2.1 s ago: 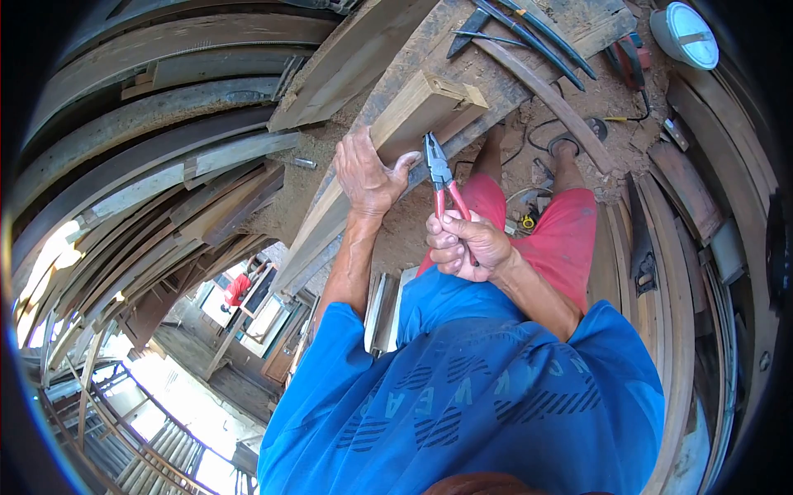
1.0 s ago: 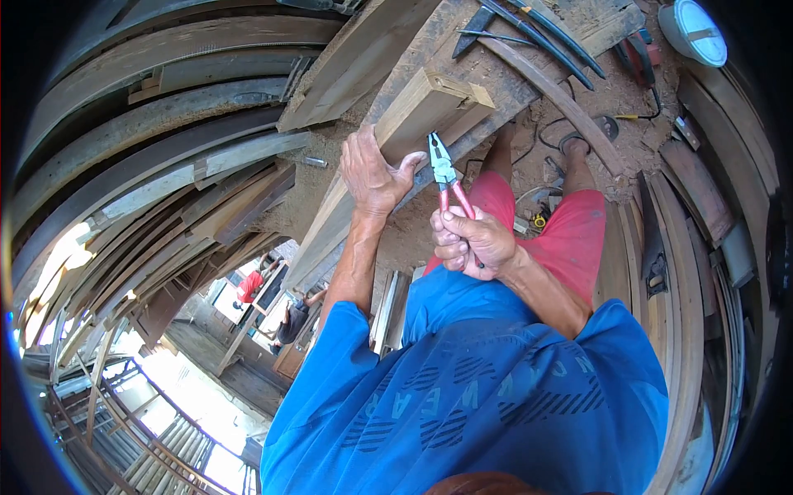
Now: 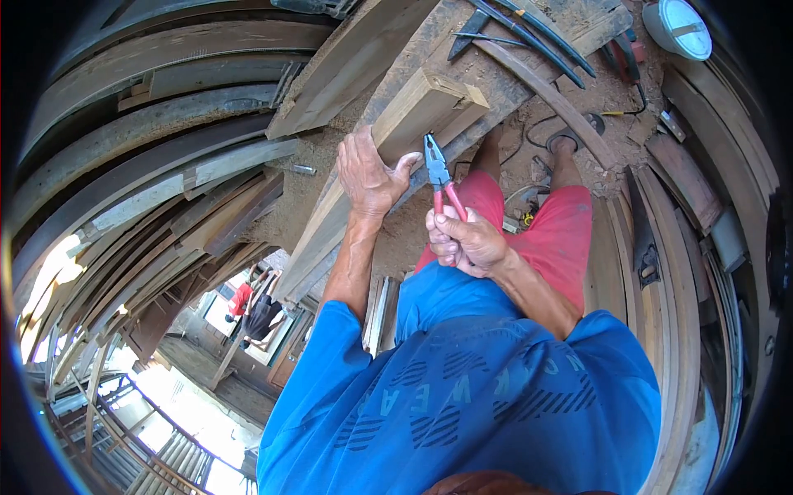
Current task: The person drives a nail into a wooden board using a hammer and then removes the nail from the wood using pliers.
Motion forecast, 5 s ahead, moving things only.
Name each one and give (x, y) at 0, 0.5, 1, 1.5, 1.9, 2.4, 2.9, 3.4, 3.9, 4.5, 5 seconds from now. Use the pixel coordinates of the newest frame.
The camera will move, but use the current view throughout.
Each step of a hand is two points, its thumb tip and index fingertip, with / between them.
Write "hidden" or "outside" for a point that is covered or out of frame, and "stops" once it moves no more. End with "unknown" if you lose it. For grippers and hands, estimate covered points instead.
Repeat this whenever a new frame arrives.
red-handled pliers: (441, 184) (454, 181) (448, 187) (452, 189) (457, 187) (449, 188) (459, 182) (459, 184) (449, 186) (448, 184) (490, 180)
right hand: (440, 213)/(432, 226) (466, 192)/(450, 202) (446, 209)/(444, 223) (447, 215)/(450, 226) (447, 218)/(454, 221) (445, 214)/(440, 221) (463, 196)/(455, 210) (452, 211)/(458, 219) (448, 214)/(449, 222) (448, 212)/(447, 223) (486, 204)/(478, 191)

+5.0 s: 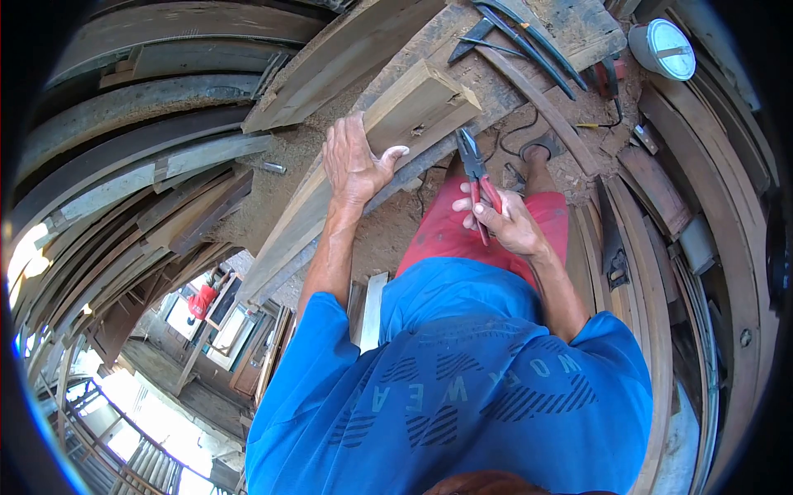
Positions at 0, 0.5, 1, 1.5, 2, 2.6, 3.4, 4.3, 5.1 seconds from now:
red-handled pliers: (478, 179) (479, 87) stops
long black-handled pincers: (532, 41) (532, 41) (521, 29) (536, 63) (446, 204) (455, 196) (441, 193) (448, 198) (450, 192)
right hand: (475, 203)/(465, 191) (500, 118)/(498, 75) (553, 72)/(551, 38) (557, 117)/(562, 117) (466, 258)/(442, 234) (491, 232)/(455, 219) (445, 242)/(451, 220) (457, 255)/(445, 211) (478, 232)/(448, 208)

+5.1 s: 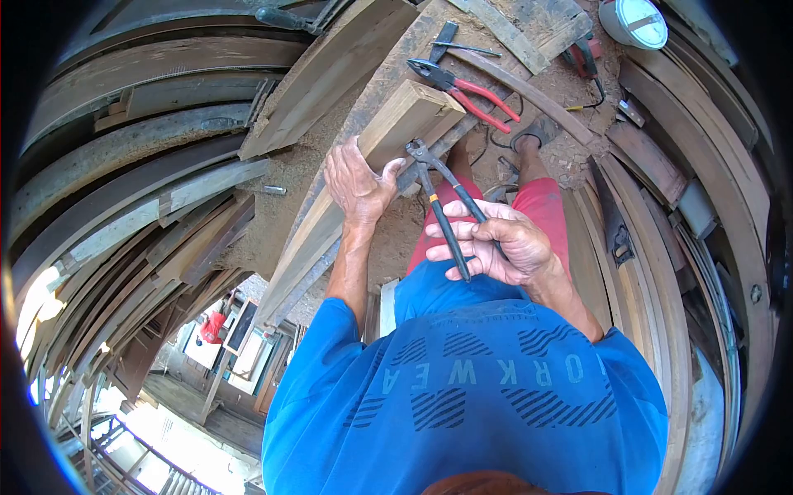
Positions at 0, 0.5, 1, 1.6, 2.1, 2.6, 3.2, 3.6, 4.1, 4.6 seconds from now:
long black-handled pincers: (445, 194) (448, 195) (449, 194) (451, 196) (455, 193) (466, 184) (467, 189) (466, 193) (471, 189) (466, 175)
long light wooden board: (327, 217) (326, 216) (326, 214) (330, 216) (334, 217) (333, 218) (342, 224) (344, 226) (339, 221) (329, 207)
left hand: (400, 165)/(356, 137) (398, 162)/(355, 134) (400, 163)/(362, 144) (402, 164)/(363, 144) (412, 160)/(366, 149) (413, 161)/(365, 146) (414, 168)/(370, 156) (418, 168)/(372, 157) (416, 164)/(369, 153) (396, 164)/(362, 138)
right hand: (475, 228)/(444, 209) (472, 228)/(447, 212) (476, 234)/(448, 212) (477, 232)/(451, 213) (478, 223)/(459, 208) (510, 204)/(479, 198) (487, 211)/(470, 204) (475, 219)/(464, 211) (496, 207)/(466, 199) (498, 189)/(470, 182)

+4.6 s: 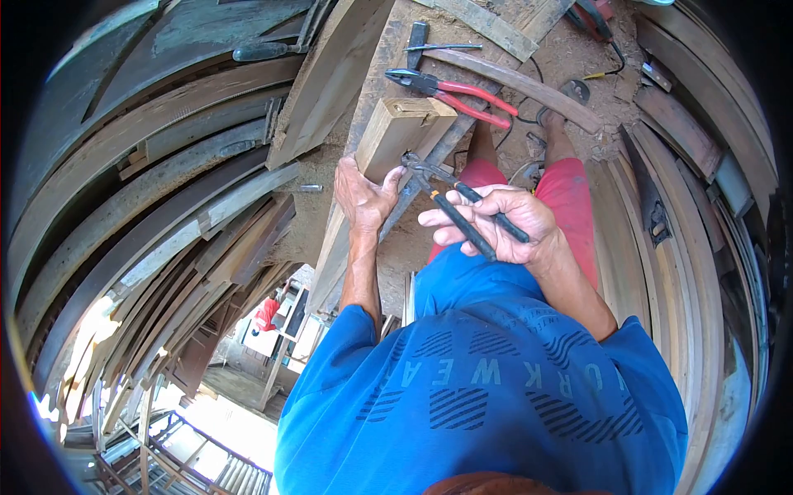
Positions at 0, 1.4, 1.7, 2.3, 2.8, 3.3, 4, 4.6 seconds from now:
long black-handled pincers: (450, 193) (433, 207) (432, 210) (432, 212) (442, 212) (472, 212) (441, 214) (452, 203)
right hand: (485, 203)/(454, 200) (433, 225)/(429, 220) (440, 242)/(431, 228) (439, 241)/(435, 236) (445, 249)/(440, 231) (485, 268)/(468, 238) (469, 260)/(446, 231) (466, 238)/(456, 226)

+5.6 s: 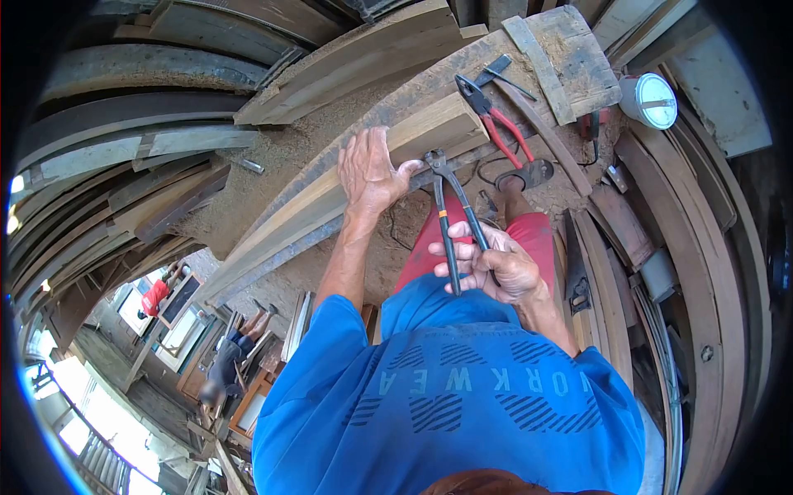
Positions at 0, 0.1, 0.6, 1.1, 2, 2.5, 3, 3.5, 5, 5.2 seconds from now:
red-handled pliers: (489, 115) (489, 115) (489, 115) (489, 115) (489, 115) (489, 115) (489, 115) (489, 115) (451, 195) (452, 193)
long black-handled pincers: (455, 212) (456, 211) (461, 207) (454, 215) (450, 213) (441, 215) (581, 85) stops
right hand: (469, 255)/(452, 231) (476, 267)/(454, 231) (485, 251)/(468, 228) (465, 270)/(454, 243) (450, 252)/(453, 242) (437, 255)/(441, 245) (577, 130)/(583, 116) (513, 155)/(512, 133) (461, 232)/(454, 222) (459, 225)/(451, 217)

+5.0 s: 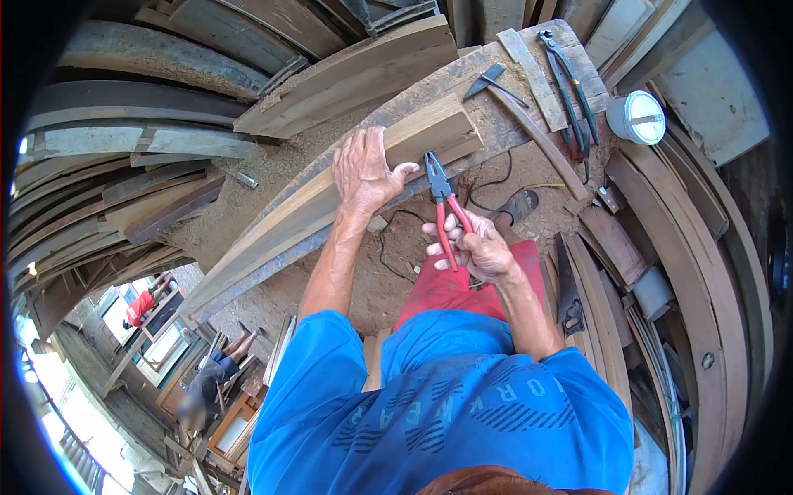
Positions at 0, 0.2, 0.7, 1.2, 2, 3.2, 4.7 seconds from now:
right hand: (455, 234)/(447, 225) (452, 230)/(445, 222) (458, 227)/(448, 214) (461, 222)/(447, 223) (448, 226)/(443, 240) stops

